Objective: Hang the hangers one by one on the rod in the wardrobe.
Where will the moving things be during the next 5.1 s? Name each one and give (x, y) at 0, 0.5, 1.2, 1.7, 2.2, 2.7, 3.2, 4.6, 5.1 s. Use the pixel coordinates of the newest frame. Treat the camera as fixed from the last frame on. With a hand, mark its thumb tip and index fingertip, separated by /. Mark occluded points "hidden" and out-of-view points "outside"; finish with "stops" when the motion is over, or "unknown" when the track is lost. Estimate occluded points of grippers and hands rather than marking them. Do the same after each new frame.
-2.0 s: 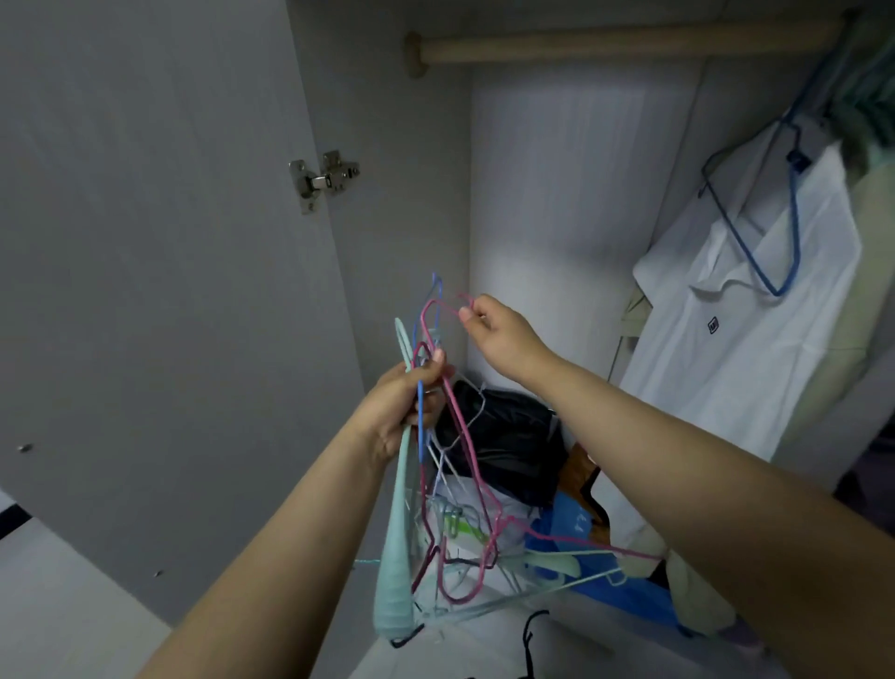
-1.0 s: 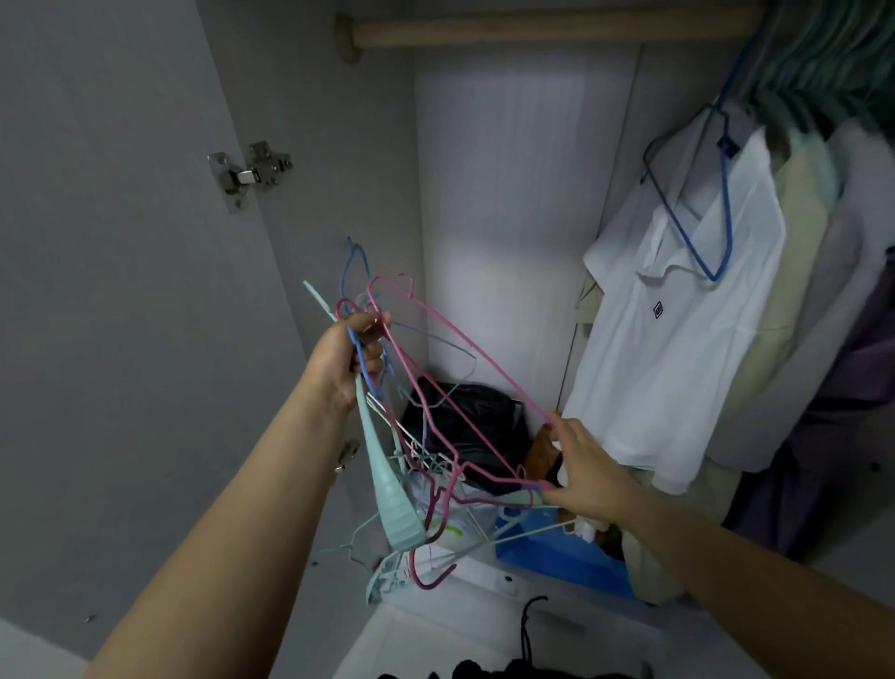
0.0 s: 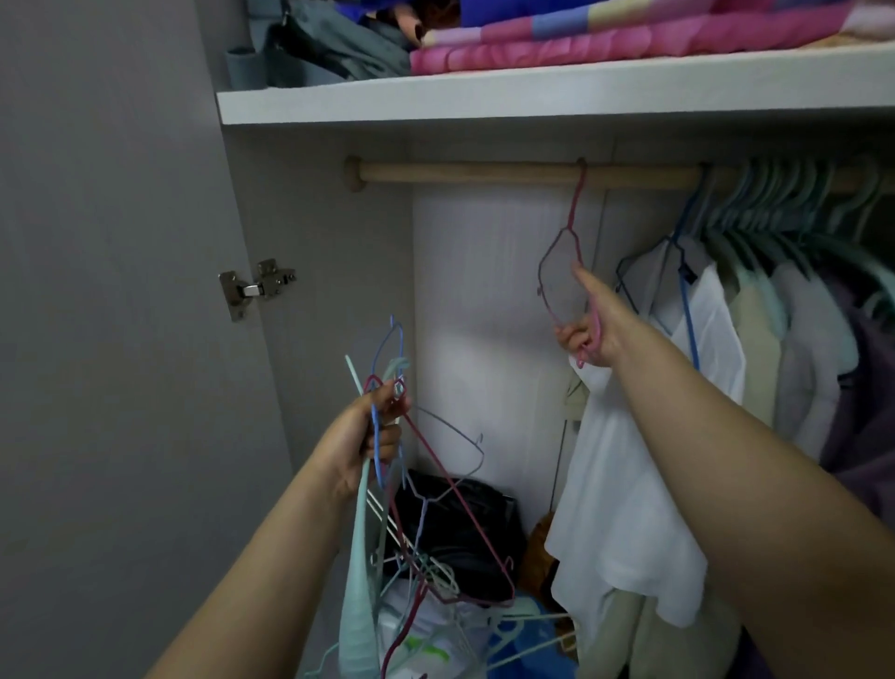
tangled bunch of hangers: (413, 560) (412, 598) (377, 654) (369, 654) (369, 657) (384, 665) (403, 662) (380, 607) (408, 582)
pink wire hanger: (571, 280) (662, 316) stops
pink wire hanger: (441, 518) (449, 558) (423, 629) (430, 624) (446, 597) (476, 581) (510, 600) (536, 322) (599, 273)
wide mint plastic hanger: (361, 539) (354, 567) (324, 617) (334, 624) (359, 623) (405, 617) (411, 616) (345, 575) (361, 550)
blue wire hanger: (383, 399) (382, 431) (386, 465) (386, 482) (375, 488) (379, 490) (384, 482) (362, 433) (376, 401)
lavender wire hanger: (441, 455) (443, 485) (405, 556) (398, 549) hidden hidden hidden (411, 506) (440, 468)
left hand: (396, 386)/(402, 397) (401, 416)/(405, 432) (358, 418)/(388, 462) (384, 461)/(396, 470) (392, 483)/(399, 468) (396, 461)/(422, 458) (407, 446)/(408, 473) (366, 435)/(352, 458) (374, 405)/(360, 426)
right hand: (571, 263)/(571, 299) (559, 415)/(598, 404) (390, 443)/(382, 423) (392, 432)/(389, 455) (380, 466)/(381, 472) (416, 464)/(417, 472) (443, 504)/(421, 490) (602, 374)/(578, 388) (623, 316)/(615, 326)

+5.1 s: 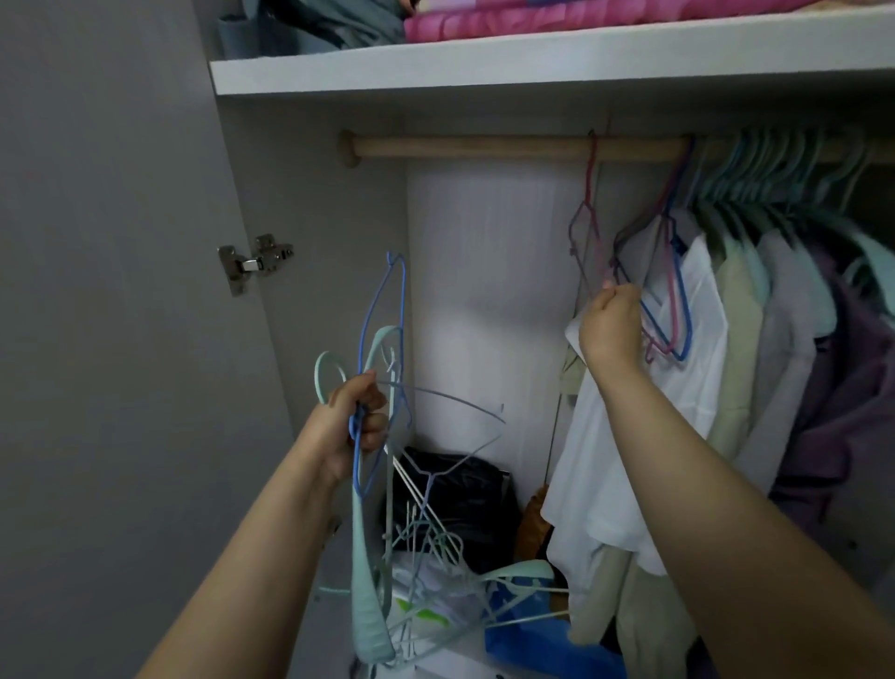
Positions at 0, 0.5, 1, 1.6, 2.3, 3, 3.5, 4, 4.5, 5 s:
tangled bunch of hangers: (413, 539) (408, 597) (413, 641) (460, 649) (524, 626) (540, 619) (542, 559) (557, 508) (568, 506) (568, 500)
pink wire hanger: (593, 245) (649, 288) stops
wide mint plastic hanger: (366, 511) (361, 534) (345, 586) (338, 569) (411, 419) (429, 407) (481, 282) (552, 239) (626, 249) (627, 223)
blue wire hanger: (378, 371) (393, 397) (401, 419) (453, 449) (519, 453) (541, 454) (568, 400) (596, 374) (617, 379) (625, 374)
lavender wire hanger: (441, 434) (452, 475) (447, 539) (478, 531) (544, 553) (559, 552) (570, 503) (605, 407) (632, 408) (633, 422)
left hand: (375, 376)/(362, 395) (379, 403)/(363, 428) (385, 427)/(374, 459) (377, 419)/(398, 442) (382, 382)/(400, 367) (426, 360)/(423, 342) (475, 242)/(480, 213) (537, 209)/(523, 149) (657, 214)/(675, 158) (631, 204)/(628, 190)
right hand: (617, 285)/(609, 297) (522, 390)/(555, 372) (390, 409)/(396, 453) (443, 437)/(431, 468) (507, 454)/(509, 468) (529, 445)/(530, 467) (555, 383)/(562, 400) (585, 346)/(596, 360) (603, 339)/(616, 358) (606, 351)/(622, 365)

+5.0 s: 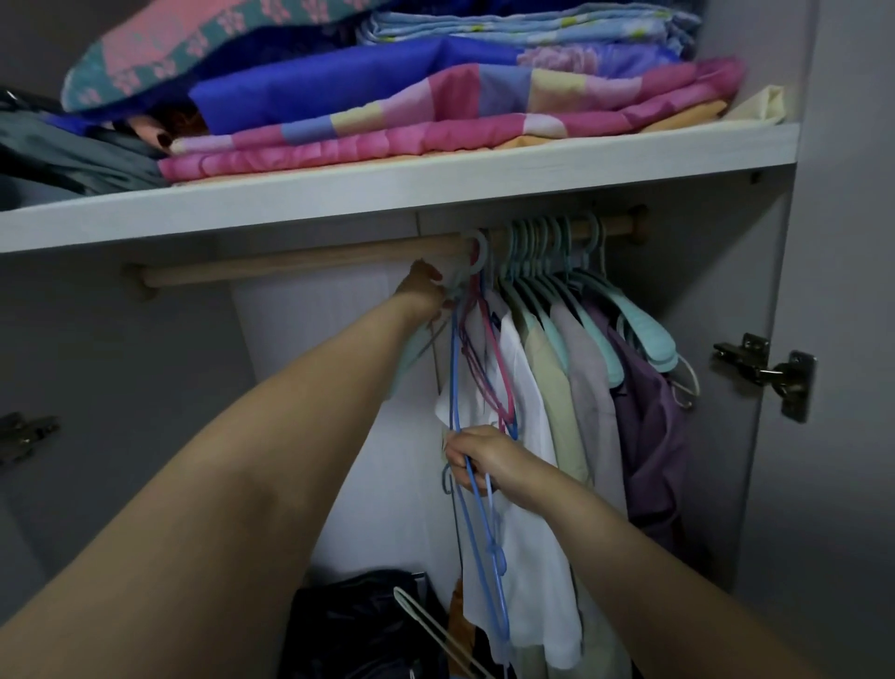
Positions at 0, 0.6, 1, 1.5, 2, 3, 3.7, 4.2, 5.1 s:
tangled bunch of hangers: (447, 641) (444, 601) (443, 596) (458, 639) outside outside outside outside outside
wide mint plastic hanger: (427, 329) (434, 316) (438, 318) (441, 346) (442, 356) stops
blue wire hanger: (473, 469) (492, 449) (492, 445) (476, 468) (402, 576) outside (209, 418) (289, 354) (387, 377)
lavender wire hanger: (492, 518) (507, 508) (506, 506) (497, 543) (463, 593) outside (409, 640) (433, 635) (453, 600)
left hand: (444, 295)/(439, 282) (448, 266)/(431, 267) (423, 275)/(423, 267) (434, 291)/(436, 307) (395, 559)/(420, 594) (342, 544)/(358, 558) (264, 385)/(293, 397) (329, 353)/(350, 363) (409, 379)/(410, 373)
right hand: (451, 447)/(466, 462) (461, 436)/(477, 456) (462, 441)/(476, 461) (452, 464)/(467, 485) (407, 565)/(401, 606) (279, 632)/(273, 627) (350, 514)/(353, 551) (383, 481)/(381, 533) (438, 449)/(428, 496)

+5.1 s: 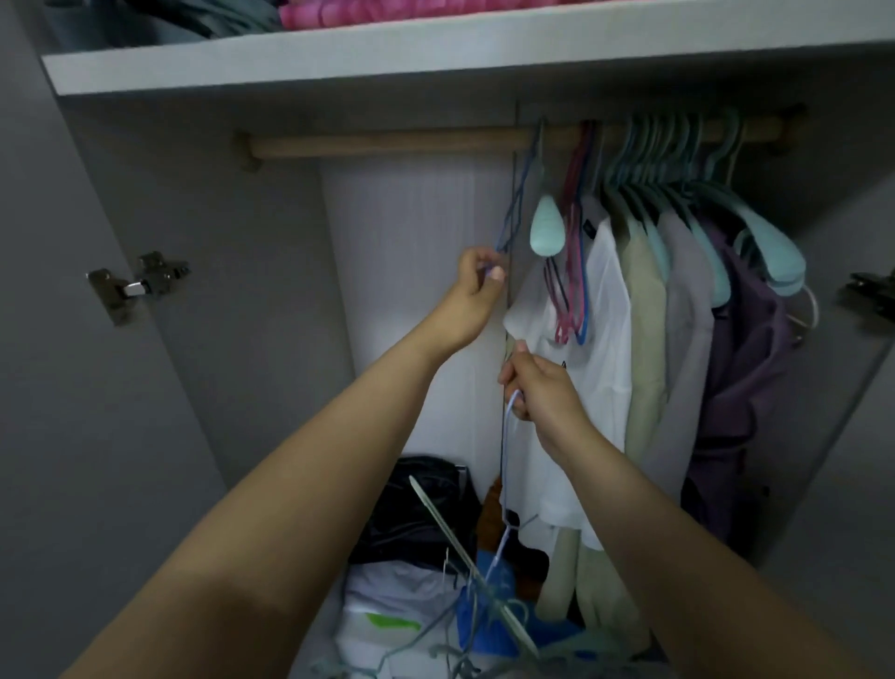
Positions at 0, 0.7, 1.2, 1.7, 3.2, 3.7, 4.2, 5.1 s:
tangled bunch of hangers: (482, 595) (393, 640) (373, 639) (364, 625) hidden hidden (338, 647) (367, 539)
blue wire hanger: (510, 231) (478, 301) (478, 301) (478, 301) (478, 301) (478, 301) (478, 301) (454, 250)
lavender wire hanger: (515, 469) (449, 448) (443, 422) (384, 448) (319, 410) (360, 430) (400, 408) (406, 395)
wide mint plastic hanger: hidden outside outside (388, 638) hidden hidden outside (356, 611)
left hand: (499, 269)/(500, 264) (386, 601)/(343, 556) (344, 533)/(345, 544) (357, 526)/(358, 529) unknown
right hand: (518, 340)/(503, 380) (421, 304)/(415, 357) (396, 280)/(417, 319) (272, 409)/(323, 429) (60, 542)/(138, 504) (235, 627)/(263, 566) (303, 573)/(316, 562) (499, 302)/(502, 304)

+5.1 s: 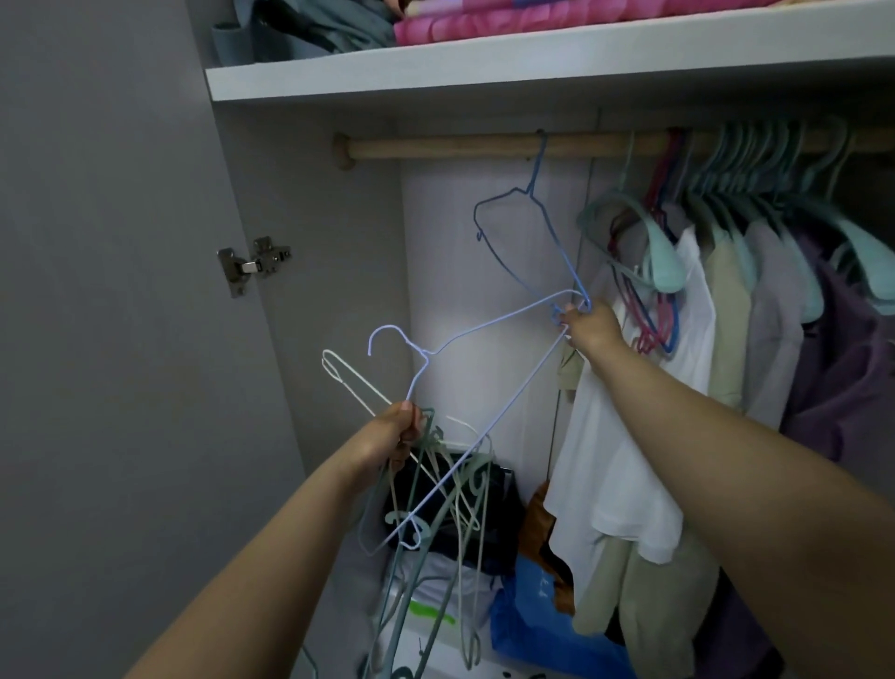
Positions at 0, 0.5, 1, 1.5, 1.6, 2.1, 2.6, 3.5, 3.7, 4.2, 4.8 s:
tangled bunch of hangers: (427, 511) (397, 526) (388, 541) (371, 577) (370, 581) (363, 582) (353, 553) (393, 499) (389, 517) (383, 570) (356, 580)
blue wire hanger: (531, 249) (504, 244) (501, 246) (475, 251) (475, 251) (475, 251) (475, 251) (588, 261) (579, 272) stops
lavender wire hanger: (468, 385) (442, 396) (421, 417) (415, 464) (415, 456) (393, 409) (393, 274) (539, 266) (536, 299) stops
white wire hanger: hidden hidden hidden hidden hidden hidden hidden (425, 492) (420, 501) (450, 613) (432, 560)
wide mint plastic hanger: (413, 574) (385, 599) (376, 608) (365, 649) (359, 654) (380, 634) (362, 617) (404, 551) (398, 571) (390, 674) (356, 674)
left hand: (408, 402)/(412, 425) (385, 426)/(388, 456) (372, 446)/(372, 473) (369, 489)/(364, 517) (367, 475)/(375, 513) (320, 474)/(355, 498) (355, 469)/(356, 474) (373, 401)/(380, 396) (359, 416)/(364, 407) (341, 439)/(334, 435) (323, 444)/(326, 456)
right hand: (567, 304)/(570, 307) (562, 271)/(546, 287) (527, 287)/(542, 266) (494, 380)/(515, 386) (499, 361)/(510, 381) (557, 280)/(565, 307) (524, 239)/(517, 266) (597, 313)/(625, 298) (516, 400)/(562, 386) (404, 447)/(426, 414) (366, 483)/(389, 444)

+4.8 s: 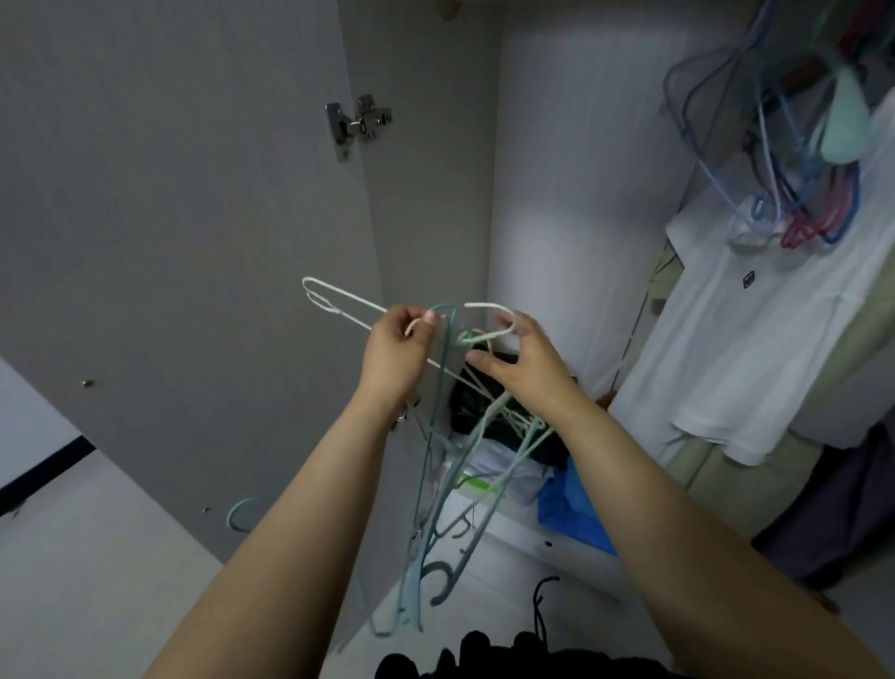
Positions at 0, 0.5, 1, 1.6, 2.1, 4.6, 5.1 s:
tangled bunch of hangers: (454, 434) (469, 416) (446, 425) (476, 425) (434, 433) (477, 312) (452, 330)
white wire hanger: (524, 427) (532, 370) (564, 298) (538, 332) (598, 426) (699, 161) (691, 113)
wide mint plastic hanger: (454, 504) (511, 453) (469, 460) (509, 461) (444, 468) (507, 348) (504, 359)
left hand: (428, 313)/(431, 324) (410, 298)/(416, 309) (408, 311)/(424, 334) (426, 315)/(447, 326) (413, 328)/(419, 317) (416, 178)/(437, 201) (392, 199)/(411, 202)
right hand: (467, 353)/(486, 322) (510, 409)/(504, 405) (549, 373)/(531, 373) (536, 348)/(523, 346) (585, 344)/(573, 341) (701, 90)/(718, 83) (475, 375)/(475, 361)

